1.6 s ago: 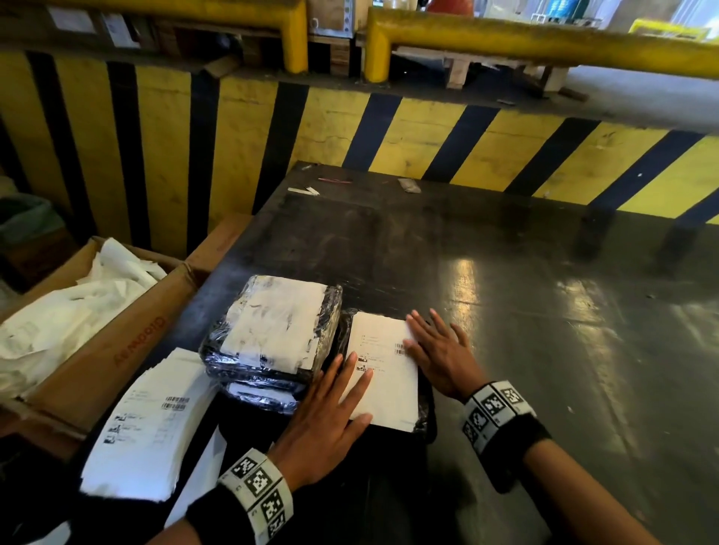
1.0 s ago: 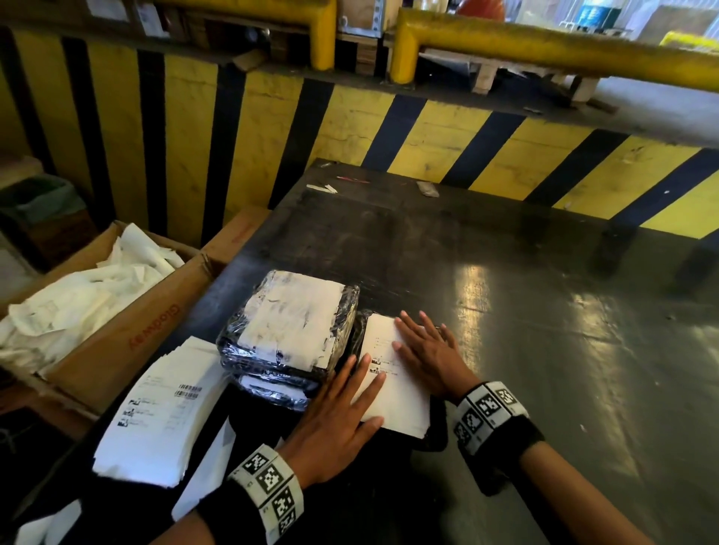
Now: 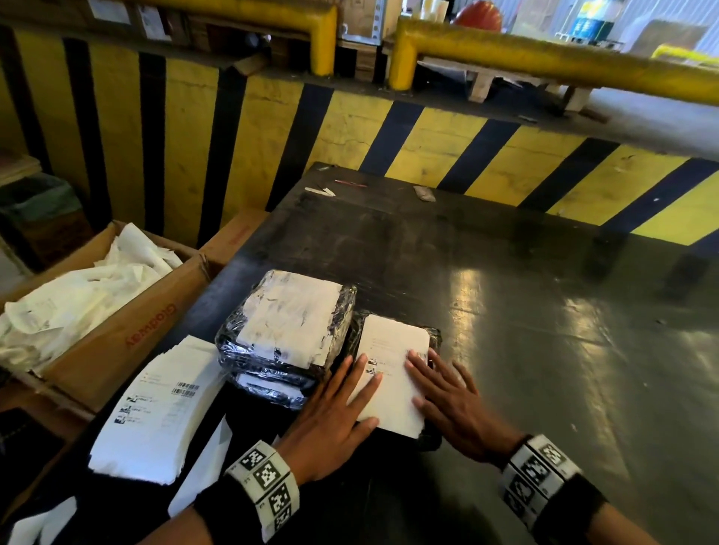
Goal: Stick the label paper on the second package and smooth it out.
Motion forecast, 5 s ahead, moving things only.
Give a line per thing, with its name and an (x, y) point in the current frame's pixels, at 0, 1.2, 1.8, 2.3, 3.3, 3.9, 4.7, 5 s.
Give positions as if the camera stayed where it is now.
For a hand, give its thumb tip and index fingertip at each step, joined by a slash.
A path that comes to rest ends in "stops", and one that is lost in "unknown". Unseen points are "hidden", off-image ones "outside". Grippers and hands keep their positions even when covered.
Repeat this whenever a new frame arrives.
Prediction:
black wrapped package with white label: (393, 376) (393, 376) (393, 376) (393, 376) (398, 379) (404, 420) outside outside
left hand: (378, 422)/(382, 371) (378, 428)/(379, 370) (345, 456)/(357, 412) (411, 415)/(407, 370) (367, 412)/(369, 369) (373, 453)/(370, 404) outside outside
right hand: (423, 400)/(407, 358) (418, 476)/(420, 433) (412, 409)/(411, 368) (407, 423)/(411, 371) (404, 412)/(442, 369) (421, 442)/(455, 403) outside outside

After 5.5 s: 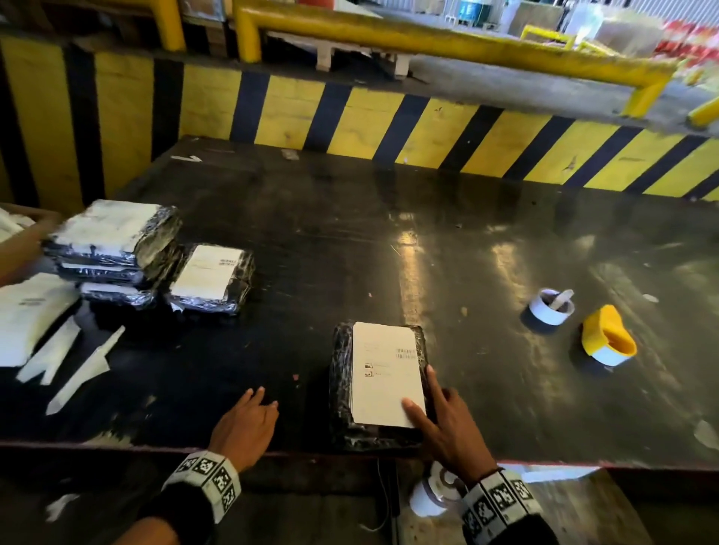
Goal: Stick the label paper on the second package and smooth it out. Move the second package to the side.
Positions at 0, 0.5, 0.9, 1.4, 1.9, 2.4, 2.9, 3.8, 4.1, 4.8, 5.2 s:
black wrapped package with white label: (382, 378) (401, 375) stops
white shipping label: (25, 318) (25, 318) (25, 318) (14, 321) outside outside outside outside outside outside outside
white label backing sheet: hidden hidden hidden hidden hidden hidden hidden hidden hidden (12, 269) (59, 313)
left hand: (271, 404)/(275, 394) (166, 366)/(164, 350) outside outside outside outside outside outside outside outside outside
right hand: (406, 398)/(424, 361) (188, 342)/(216, 304) (10, 309)/(61, 291) outside/(28, 315) outside/(4, 314) outside outside outside outside (69, 265)/(34, 266) (76, 300)/(63, 306)

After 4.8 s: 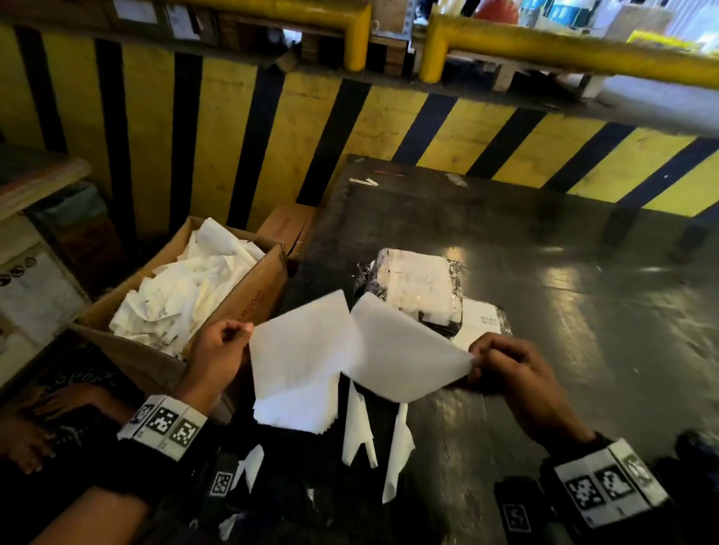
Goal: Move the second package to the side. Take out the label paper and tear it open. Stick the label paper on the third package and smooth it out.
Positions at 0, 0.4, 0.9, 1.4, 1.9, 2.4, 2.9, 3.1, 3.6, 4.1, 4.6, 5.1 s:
black wrapped package with white label: (483, 323) (483, 323) (483, 323) (483, 323) (483, 323) (491, 329) (528, 378) (527, 388) stops
white shipping label: (301, 348) (318, 334) (361, 315) (522, 302) (556, 367) (511, 360) (547, 415) (553, 417) (528, 384) stops
white label backing sheet: (404, 354) (418, 398) (413, 441) stops
left hand: (250, 322)/(250, 329) (288, 330)/(291, 334) (323, 346)/(330, 355) (576, 380)/(556, 357) (527, 362)/(528, 373) (484, 360)/(486, 369) (517, 414)/(511, 425) (523, 416)/(522, 426) (500, 375)/(502, 386) (500, 376)/(504, 386) (501, 375)/(494, 387) (552, 420)/(502, 371)
right hand: (471, 357)/(469, 368) (435, 385)/(431, 394) (387, 392)/(408, 418) (556, 325)/(551, 330) (583, 373)/(577, 380) (528, 362)/(532, 368) (568, 419)/(570, 424) (574, 420)/(574, 426) (546, 382)/(550, 395) (541, 387)/(543, 399) (541, 393)/(554, 405) (546, 412)/(542, 378)

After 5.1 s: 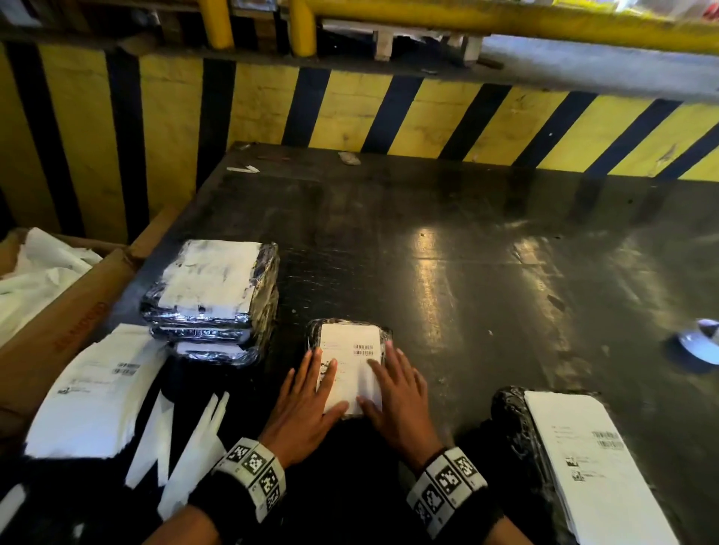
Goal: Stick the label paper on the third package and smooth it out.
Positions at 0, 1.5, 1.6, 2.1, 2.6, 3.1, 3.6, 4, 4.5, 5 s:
left hand: (345, 403)/(324, 355) (336, 404)/(321, 359) (334, 404)/(320, 358) (336, 404)/(319, 360) (332, 411)/(311, 360) (333, 412)/(309, 360) (336, 410)/(330, 363) (313, 442)/(322, 408) (340, 415)/(345, 374) (348, 381)/(348, 347)
right hand: (356, 393)/(367, 357) (319, 352)/(326, 329) (323, 347)/(324, 324) (318, 365)/(322, 339) (341, 396)/(349, 401) (350, 439)/(353, 405) (389, 427)/(383, 410) (375, 403)/(371, 371) stops

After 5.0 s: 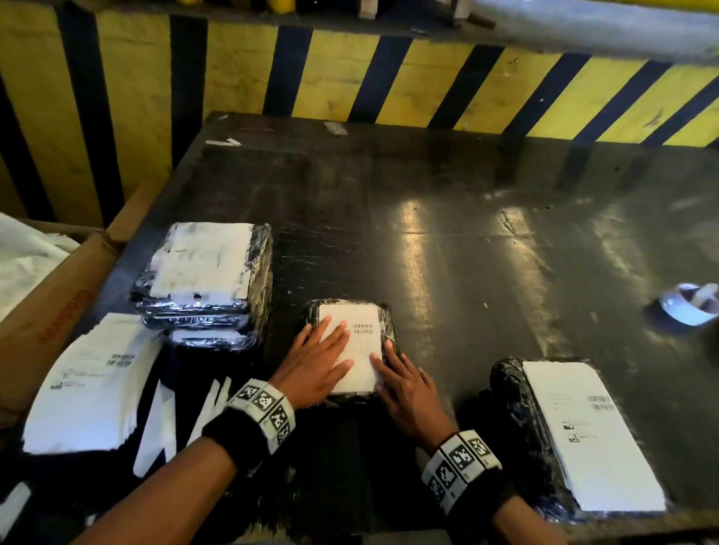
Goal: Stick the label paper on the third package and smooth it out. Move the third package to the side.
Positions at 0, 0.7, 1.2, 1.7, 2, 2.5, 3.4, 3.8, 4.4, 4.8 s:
black wrapped package with white label: (349, 348) (349, 348) (347, 349) (393, 364) (506, 372) (624, 427) (672, 453) hidden hidden hidden
white shipping label: (349, 347) (349, 347) (348, 348) (392, 356) (504, 362) (624, 421) (676, 449) hidden hidden hidden
white shipping label: (90, 384) (90, 384) (90, 384) (90, 384) (90, 384) (90, 384) (90, 384) (90, 384) (105, 383) (96, 382)
left hand: (353, 362)/(349, 327) (328, 354)/(315, 316) (328, 371)/(297, 331) (331, 366)/(339, 349) (400, 440)/(393, 418) (472, 490)/(439, 445) (407, 470)/(373, 415) (99, 434)/(83, 411) (68, 392)/(55, 397) (60, 389)/(39, 395)
right hand: (377, 383)/(372, 350) (369, 378)/(381, 345) (370, 373)/(386, 337) (426, 364)/(421, 337) (560, 380)/(549, 337) (676, 445)/(670, 392) (448, 455)/(422, 399) (203, 409)/(208, 384) (107, 417)/(116, 419) (97, 405)/(108, 416)

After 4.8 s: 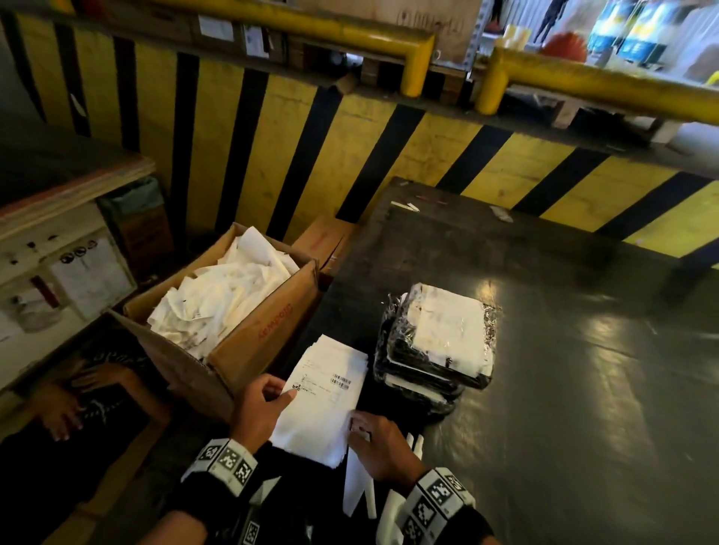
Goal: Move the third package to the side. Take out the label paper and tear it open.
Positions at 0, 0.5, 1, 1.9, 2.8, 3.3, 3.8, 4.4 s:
white shipping label: (322, 399) (323, 373) (381, 342) (449, 455) (346, 309) (389, 365) (436, 369) (435, 325)
white label backing sheet: hidden hidden hidden hidden (534, 369) (431, 519) (438, 486) (438, 486)
left hand: (292, 393)/(284, 394) (294, 364)/(294, 369) (358, 307)/(358, 306) (466, 402)/(467, 383) (299, 291)/(300, 293) (372, 336)/(375, 348) (438, 371)/(429, 377) (400, 296)/(394, 288)
right hand: (346, 428)/(352, 441) (367, 402)/(367, 405) (433, 394)/(422, 397) (457, 402)/(437, 397) (640, 392)/(637, 409) (460, 494)/(465, 512) (495, 398)/(468, 434) (480, 327)/(474, 344)

